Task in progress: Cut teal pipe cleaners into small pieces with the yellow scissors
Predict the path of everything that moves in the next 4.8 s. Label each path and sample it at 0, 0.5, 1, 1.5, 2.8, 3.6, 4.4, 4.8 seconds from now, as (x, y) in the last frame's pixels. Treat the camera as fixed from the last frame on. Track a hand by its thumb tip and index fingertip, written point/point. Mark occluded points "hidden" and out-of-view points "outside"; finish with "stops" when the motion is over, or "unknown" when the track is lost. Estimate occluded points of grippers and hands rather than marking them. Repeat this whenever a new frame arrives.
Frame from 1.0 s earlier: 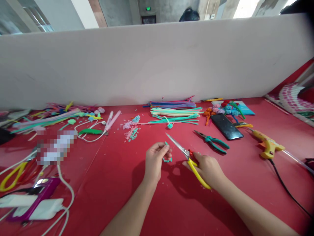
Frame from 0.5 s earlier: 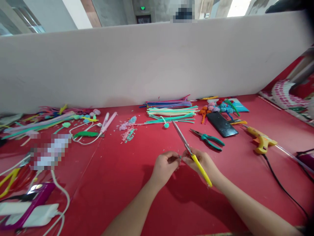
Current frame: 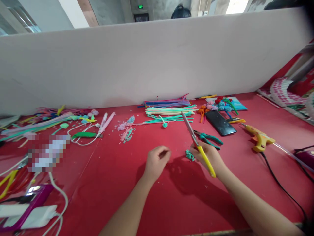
yellow-handled scissors: (198, 146) (195, 147) (193, 146) (189, 153) (182, 157) stops
short teal pipe cleaner piece: hidden hidden hidden (179, 159) (159, 143) stops
left hand: (170, 154)/(171, 157) (156, 152)/(159, 150) (157, 157)/(159, 158) (177, 160)/(176, 157) (160, 146)/(160, 144) stops
right hand: (193, 152)/(194, 154) (197, 150)/(199, 152) (194, 149)/(198, 151) (185, 161)/(184, 161) (181, 162)/(188, 158) (181, 162)/(189, 160) (182, 162)/(190, 161) (183, 160)/(191, 160)

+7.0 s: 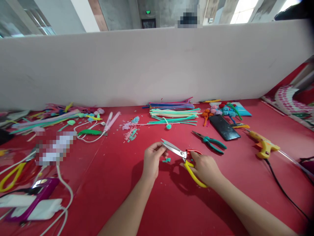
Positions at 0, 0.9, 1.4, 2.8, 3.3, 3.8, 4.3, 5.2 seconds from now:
yellow-handled scissors: (186, 158) (187, 158) (192, 154) (185, 158) (185, 158) (185, 159) (188, 156) (195, 157)
short teal pipe cleaner piece: (163, 144) (163, 144) (179, 152) (163, 142) (163, 142) (162, 142) (164, 142) (183, 160)
left hand: (166, 147)/(167, 148) (166, 147)/(167, 148) (178, 155)/(181, 158) (164, 146)/(164, 145) (164, 146)/(164, 145) (163, 146)/(165, 145) (164, 145)/(165, 144) (185, 164)/(185, 165)

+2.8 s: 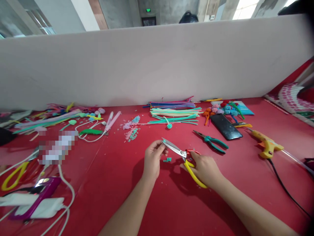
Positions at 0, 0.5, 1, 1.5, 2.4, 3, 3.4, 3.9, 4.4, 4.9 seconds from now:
yellow-handled scissors: (186, 158) (186, 158) (186, 158) (189, 156) (196, 157) (187, 158) stops
short teal pipe cleaner piece: (164, 142) (164, 142) (163, 142) (165, 141) (184, 160) (164, 142) stops
left hand: (165, 146)/(165, 145) (164, 146)/(165, 144) (164, 146)/(165, 144) (164, 145)/(166, 144) (186, 164)/(186, 165) (165, 146)/(166, 145) stops

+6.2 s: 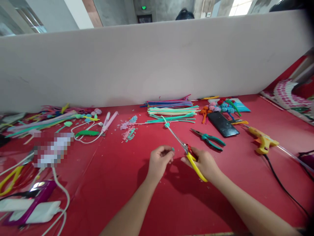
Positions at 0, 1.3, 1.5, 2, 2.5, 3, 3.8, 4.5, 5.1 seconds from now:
yellow-handled scissors: (188, 153) (184, 158) (184, 158) (188, 154) (193, 151) (197, 145) (193, 146) (195, 144) (188, 153)
short teal pipe cleaner piece: (173, 149) (161, 142) (161, 142) (167, 145) (184, 158) hidden hidden hidden hidden
short teal pipe cleaner piece: hidden hidden hidden hidden hidden hidden hidden (165, 160) (182, 157)
left hand: (174, 152)/(173, 152) (162, 145)/(163, 144) (162, 145)/(163, 144) (168, 148)/(168, 148) (181, 160)/(182, 162) (161, 144)/(160, 149) (162, 147)/(164, 144) (162, 160)/(163, 162) (182, 159)/(180, 160)
right hand: (185, 160)/(190, 160) (183, 163)/(190, 162) (183, 163)/(191, 163) (185, 158)/(190, 160) (190, 156)/(191, 157) (200, 150)/(201, 152) (193, 150)/(199, 152) (197, 148)/(200, 149) (186, 158)/(188, 160)

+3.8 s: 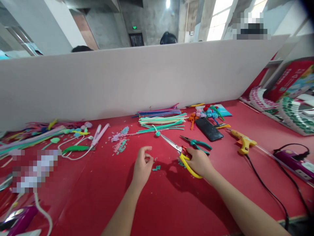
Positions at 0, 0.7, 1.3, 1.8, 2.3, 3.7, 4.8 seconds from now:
yellow-handled scissors: (182, 153) (183, 151) (177, 161) stops
short teal pipe cleaner piece: hidden (155, 170) (171, 165) (171, 168) (171, 166) (150, 153) (155, 154)
left hand: (152, 157)/(154, 154) (153, 170)/(154, 172) (171, 167)/(170, 168) (171, 169)/(173, 169) (169, 171)/(172, 169) (152, 156)/(154, 156) (156, 157)/(157, 157)
right hand: (181, 157)/(188, 158) (185, 155)/(188, 156) (175, 166)/(178, 167) (176, 168)/(179, 169) (175, 168)/(178, 169) (175, 170)/(181, 166) (176, 166)/(181, 166)

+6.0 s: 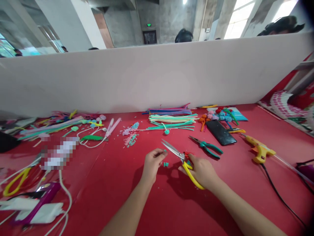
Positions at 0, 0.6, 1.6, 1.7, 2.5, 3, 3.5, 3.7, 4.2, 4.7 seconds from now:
short teal pipe cleaner piece: (165, 151) (161, 149) (160, 148) (160, 148) (179, 164) (179, 164) (169, 153) (161, 149) stops
left hand: (167, 154)/(166, 154) (162, 152)/(163, 154) (162, 151)/(162, 153) (162, 152)/(162, 154) (183, 167)/(184, 170) (180, 167)/(182, 168) (170, 156)/(169, 157) (163, 153)/(163, 153) stops

